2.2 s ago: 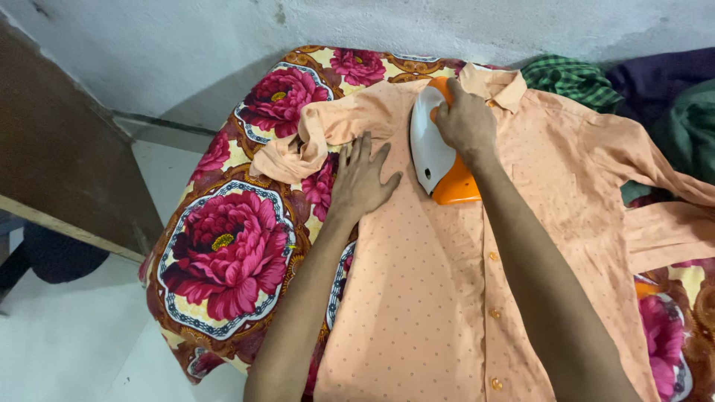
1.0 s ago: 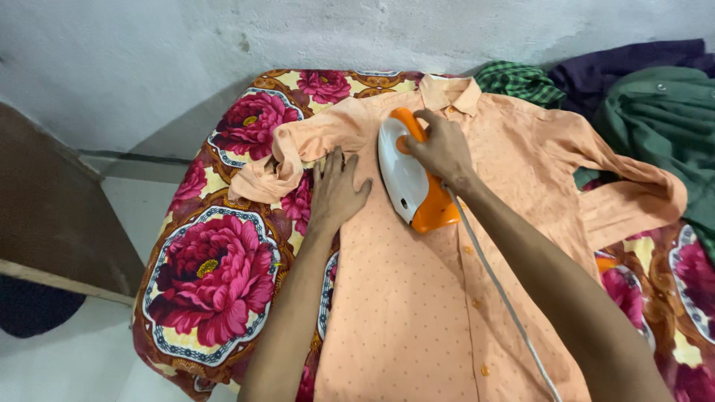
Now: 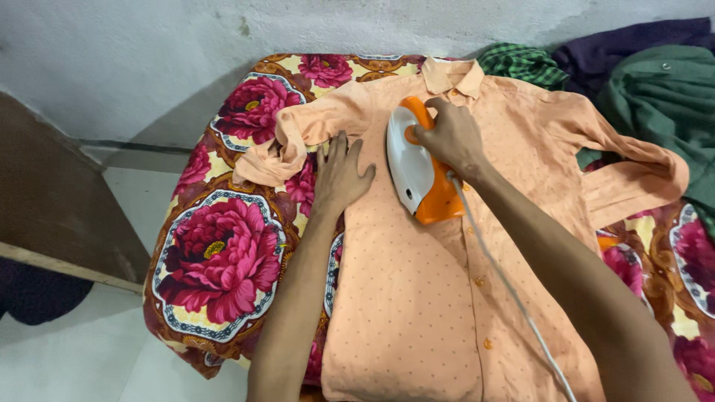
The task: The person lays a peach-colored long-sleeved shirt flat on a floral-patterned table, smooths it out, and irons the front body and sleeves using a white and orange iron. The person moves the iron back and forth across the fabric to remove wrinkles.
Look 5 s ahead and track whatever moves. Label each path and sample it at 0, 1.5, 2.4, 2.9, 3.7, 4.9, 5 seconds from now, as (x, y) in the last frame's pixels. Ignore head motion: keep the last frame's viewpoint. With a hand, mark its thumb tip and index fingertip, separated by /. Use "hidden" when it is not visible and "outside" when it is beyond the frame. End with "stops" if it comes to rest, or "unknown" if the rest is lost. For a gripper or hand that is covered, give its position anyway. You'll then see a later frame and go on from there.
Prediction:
white and orange iron: (421, 163) (422, 153) (411, 155) (408, 153) (403, 153) (413, 153) (415, 150)
right hand: (416, 131)/(429, 105) (420, 115)/(435, 106) (404, 115)/(418, 114) (400, 113)/(414, 118) (393, 111)/(409, 119) (409, 111)/(427, 116) (411, 109)/(429, 113)

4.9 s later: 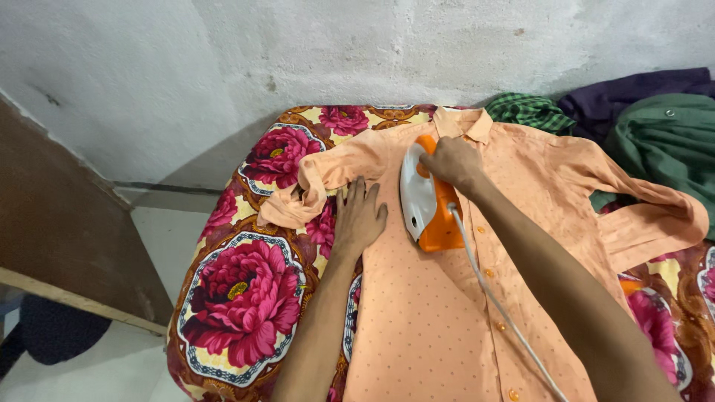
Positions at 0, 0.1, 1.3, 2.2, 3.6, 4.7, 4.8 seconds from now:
white and orange iron: (429, 195) (431, 192) (438, 183) (439, 221) (425, 232) (416, 228) (418, 238)
left hand: (384, 206)/(373, 182) (385, 206)/(373, 183) (386, 206)/(375, 183) (385, 204)/(374, 180) (377, 216)/(370, 191) stops
right hand: (424, 157)/(441, 160) (426, 154)/(443, 157) (432, 147)/(450, 150) (433, 175)/(448, 184) (416, 190)/(432, 196) (404, 184)/(419, 191) (407, 194)/(419, 200)

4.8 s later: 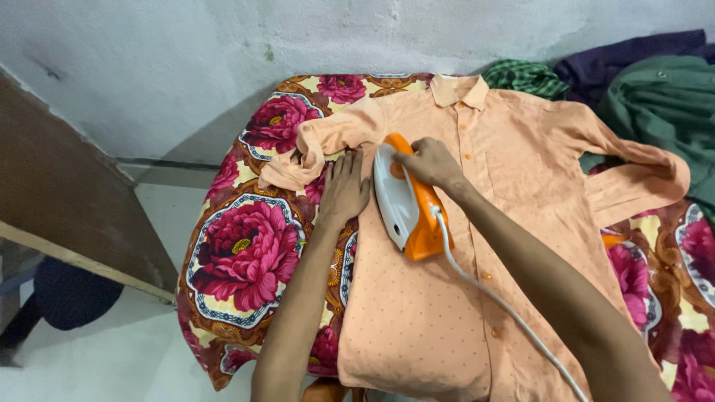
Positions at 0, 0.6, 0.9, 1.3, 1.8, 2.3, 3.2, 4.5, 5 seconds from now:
white and orange iron: (408, 199) (407, 203) (408, 202) (408, 198) (409, 198) (409, 204) (406, 203) (411, 203) (430, 178)
right hand: (396, 156)/(409, 163) (395, 160)/(409, 167) (397, 162)/(410, 170) (397, 154)/(411, 162) (399, 156)/(407, 163) (395, 161)/(409, 166) (395, 161)/(405, 164) (401, 159)/(413, 164) (427, 135)/(440, 144)

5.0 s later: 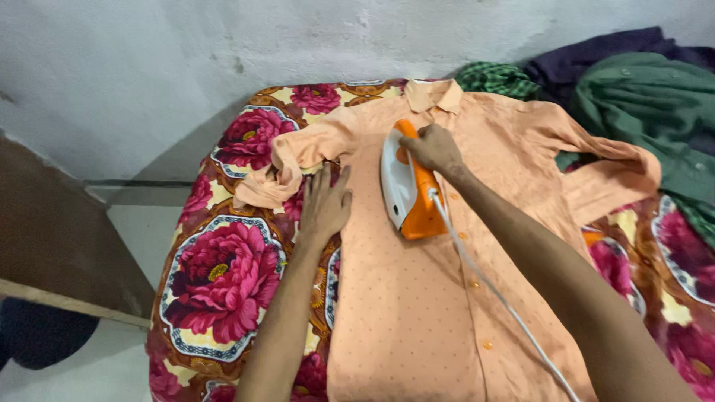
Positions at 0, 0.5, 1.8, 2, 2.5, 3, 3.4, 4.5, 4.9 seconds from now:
white and orange iron: (410, 183) (409, 164) (411, 160) (415, 162) (405, 149) (416, 157) (408, 146) (401, 140) (419, 163)
right hand: (402, 140)/(417, 147) (403, 122)/(410, 107) (395, 125)/(392, 102) (396, 128)/(394, 103) (384, 114)/(384, 92) (401, 118)/(405, 97) (388, 111)/(387, 89) (385, 109)/(386, 87) (402, 129)/(403, 107)

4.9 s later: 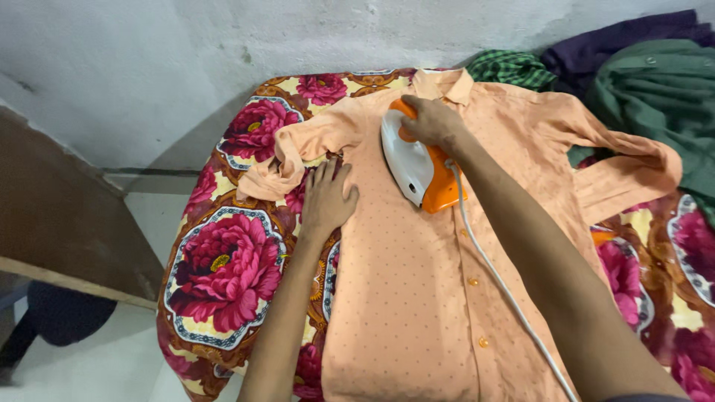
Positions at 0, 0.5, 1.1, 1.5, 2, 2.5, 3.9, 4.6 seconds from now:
white and orange iron: (420, 157) (418, 144) (420, 155) (420, 144) (420, 144) (421, 141) (407, 230) (392, 230)
left hand: (354, 188)/(347, 164) (353, 186)/(346, 163) (351, 185)/(343, 162) (353, 185)/(345, 161) (353, 185)/(344, 162) (352, 184)/(344, 162) (356, 359)/(357, 308) (380, 364)/(377, 317)
right hand: (404, 122)/(405, 99) (402, 107)/(408, 86) (406, 118)/(410, 93) (403, 106)/(411, 84) (406, 107)/(414, 85) (407, 104)/(414, 83) (375, 208)/(361, 169) (357, 209)/(346, 178)

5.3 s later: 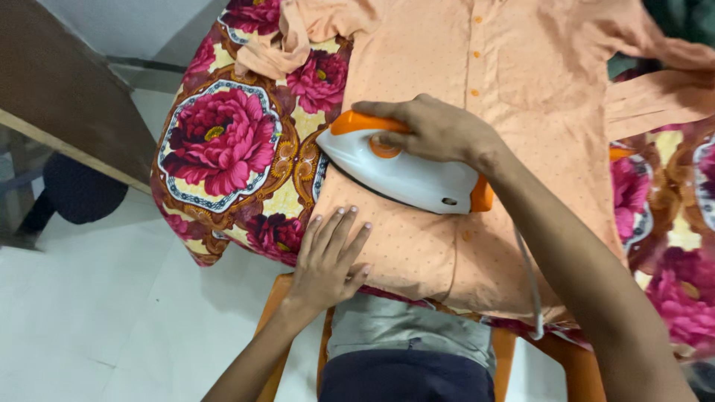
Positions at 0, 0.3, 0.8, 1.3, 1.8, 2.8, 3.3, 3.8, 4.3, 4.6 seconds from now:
white and orange iron: (406, 163) (407, 159) (404, 163) (412, 212) (396, 200) (389, 211) (396, 226) (402, 240) (398, 244) (382, 240)
left hand: (369, 263)/(367, 223) (367, 263)/(364, 223) (370, 263)/(367, 224) (366, 270)/(365, 234) (352, 270)/(334, 232) (345, 253)/(330, 218) (345, 245)/(322, 208) (345, 246)/(320, 210) (345, 247)/(317, 210) (337, 248)/(306, 214)
right hand: (371, 143)/(356, 105) (377, 140)/(366, 100) (408, 153)/(400, 101) (400, 197)/(402, 146) (380, 171)/(382, 119) (375, 190)/(371, 132) (382, 204)/(374, 147) (395, 224)/(384, 163) (386, 225)/(373, 165) (368, 219)/(356, 162)

